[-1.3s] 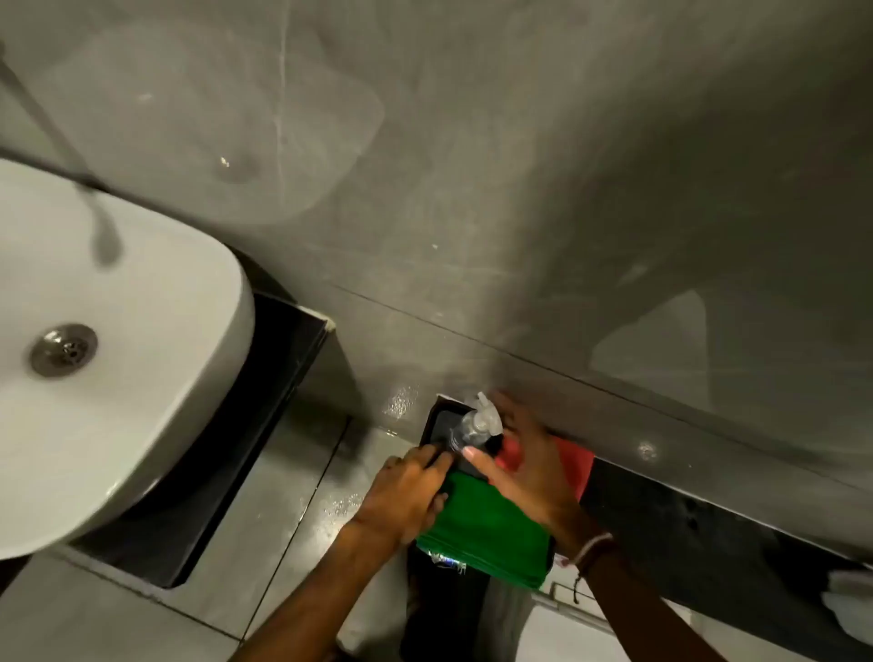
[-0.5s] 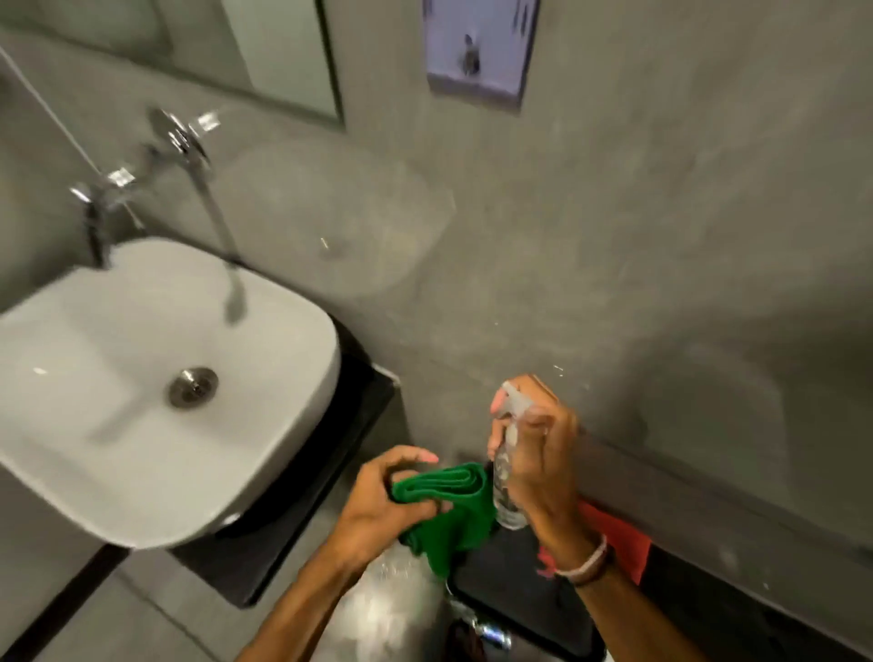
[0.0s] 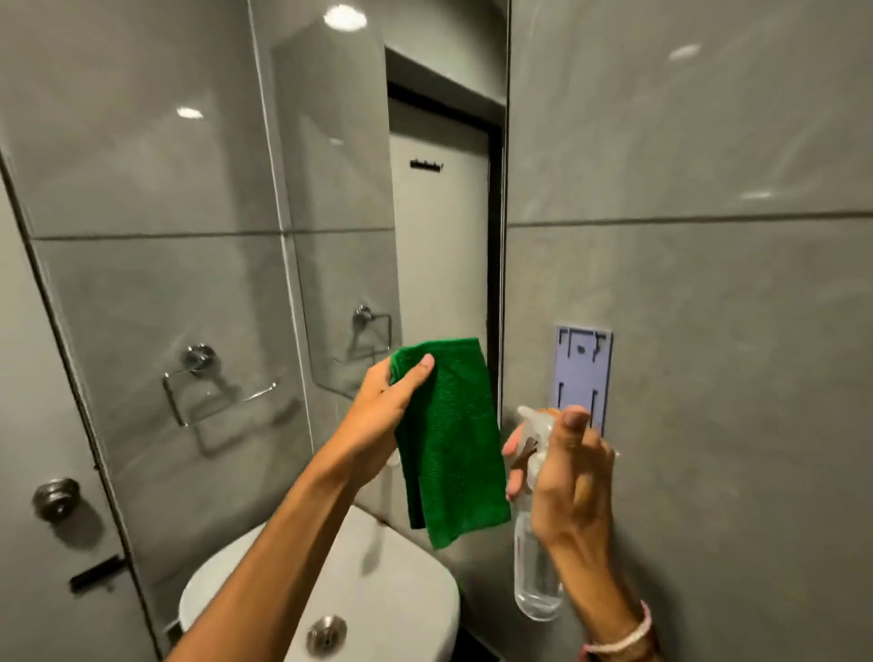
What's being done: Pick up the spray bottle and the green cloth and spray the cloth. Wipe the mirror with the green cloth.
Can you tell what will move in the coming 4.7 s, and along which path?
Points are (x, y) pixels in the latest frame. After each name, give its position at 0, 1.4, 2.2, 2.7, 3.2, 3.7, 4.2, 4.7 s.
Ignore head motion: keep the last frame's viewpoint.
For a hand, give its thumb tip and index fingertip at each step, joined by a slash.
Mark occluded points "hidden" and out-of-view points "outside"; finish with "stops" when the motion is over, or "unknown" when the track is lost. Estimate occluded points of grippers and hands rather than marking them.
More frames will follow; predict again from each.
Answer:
clear spray bottle: (536, 525) outside outside stops
green cloth: (452, 437) outside (529, 628) (404, 358) outside (374, 32) (354, 348) (485, 35)
left hand: (433, 360)/(446, 362) (521, 584)/(532, 588) (515, 555)/(526, 554) (345, 300)/(417, 283) outside outside (326, 334)/(311, 337) (531, 25)/outside
right hand: (595, 419)/(506, 459) outside (648, 645)/(632, 631) (406, 240)/(402, 270) (554, 126)/(574, 76) (488, 147)/(529, 32) (493, 148)/(515, 31) (565, 126)/(584, 39)

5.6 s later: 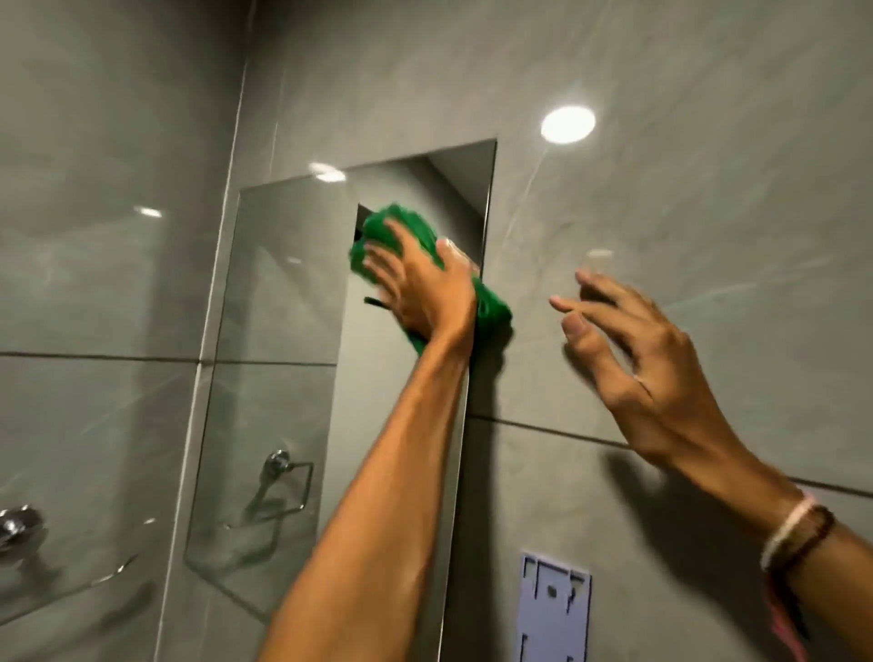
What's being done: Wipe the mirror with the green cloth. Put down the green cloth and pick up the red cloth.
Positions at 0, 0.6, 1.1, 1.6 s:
green cloth: (426, 277) (707, 321) outside hidden
left hand: (443, 242)/(385, 222) (729, 385)/(631, 228) outside outside
right hand: (566, 321)/(547, 297) (733, 240)/(743, 232) outside unknown

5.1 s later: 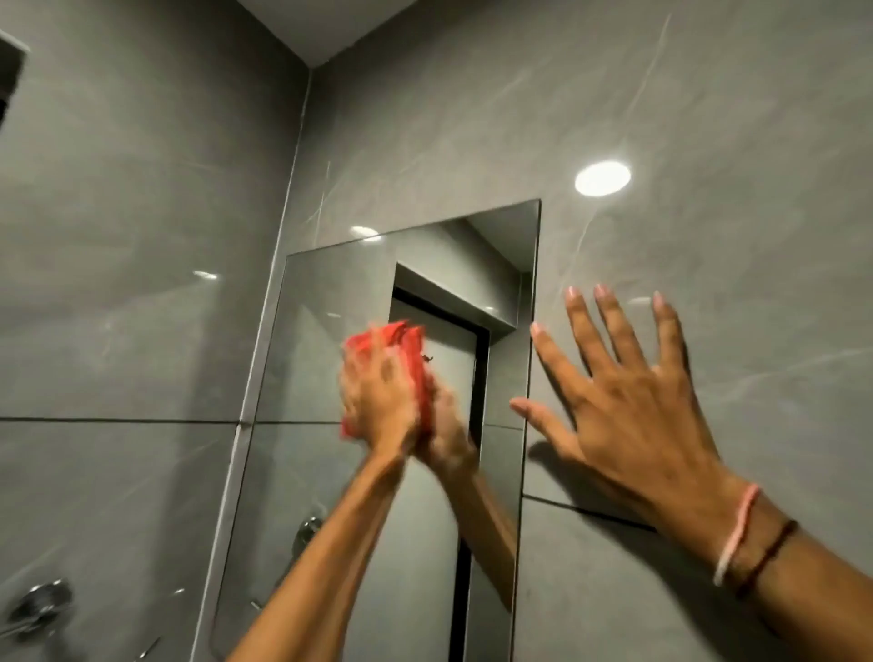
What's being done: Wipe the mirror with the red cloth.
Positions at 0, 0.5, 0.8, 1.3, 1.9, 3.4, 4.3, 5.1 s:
red cloth: (389, 378) (393, 245) (273, 459) (523, 301) (272, 533) (290, 583) outside hidden
left hand: (387, 350)/(369, 323) (391, 230)/(386, 201) (263, 449)/(252, 432) (543, 306)/(534, 256) (264, 530)/(251, 508) (307, 550)/(297, 546) outside unknown
right hand: (489, 438)/(507, 360) (538, 408)/(561, 321) (531, 415)/(550, 321) (573, 429)/(593, 349) (533, 478)/(557, 367) (533, 472)/(559, 379) outside unknown

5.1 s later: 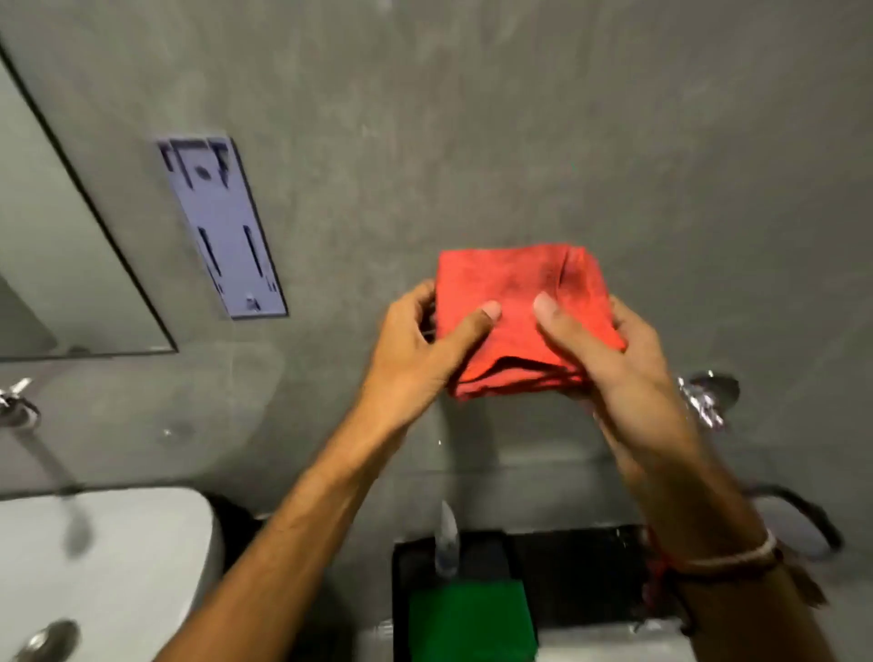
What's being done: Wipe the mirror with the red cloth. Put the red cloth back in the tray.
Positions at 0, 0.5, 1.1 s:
red cloth: (522, 318) (537, 557) (489, 563)
left hand: (487, 313)/(481, 298) (517, 578)/(523, 560) (480, 610)/(475, 572)
right hand: (544, 295)/(531, 287) (549, 562)/(560, 551) (501, 567)/(508, 556)

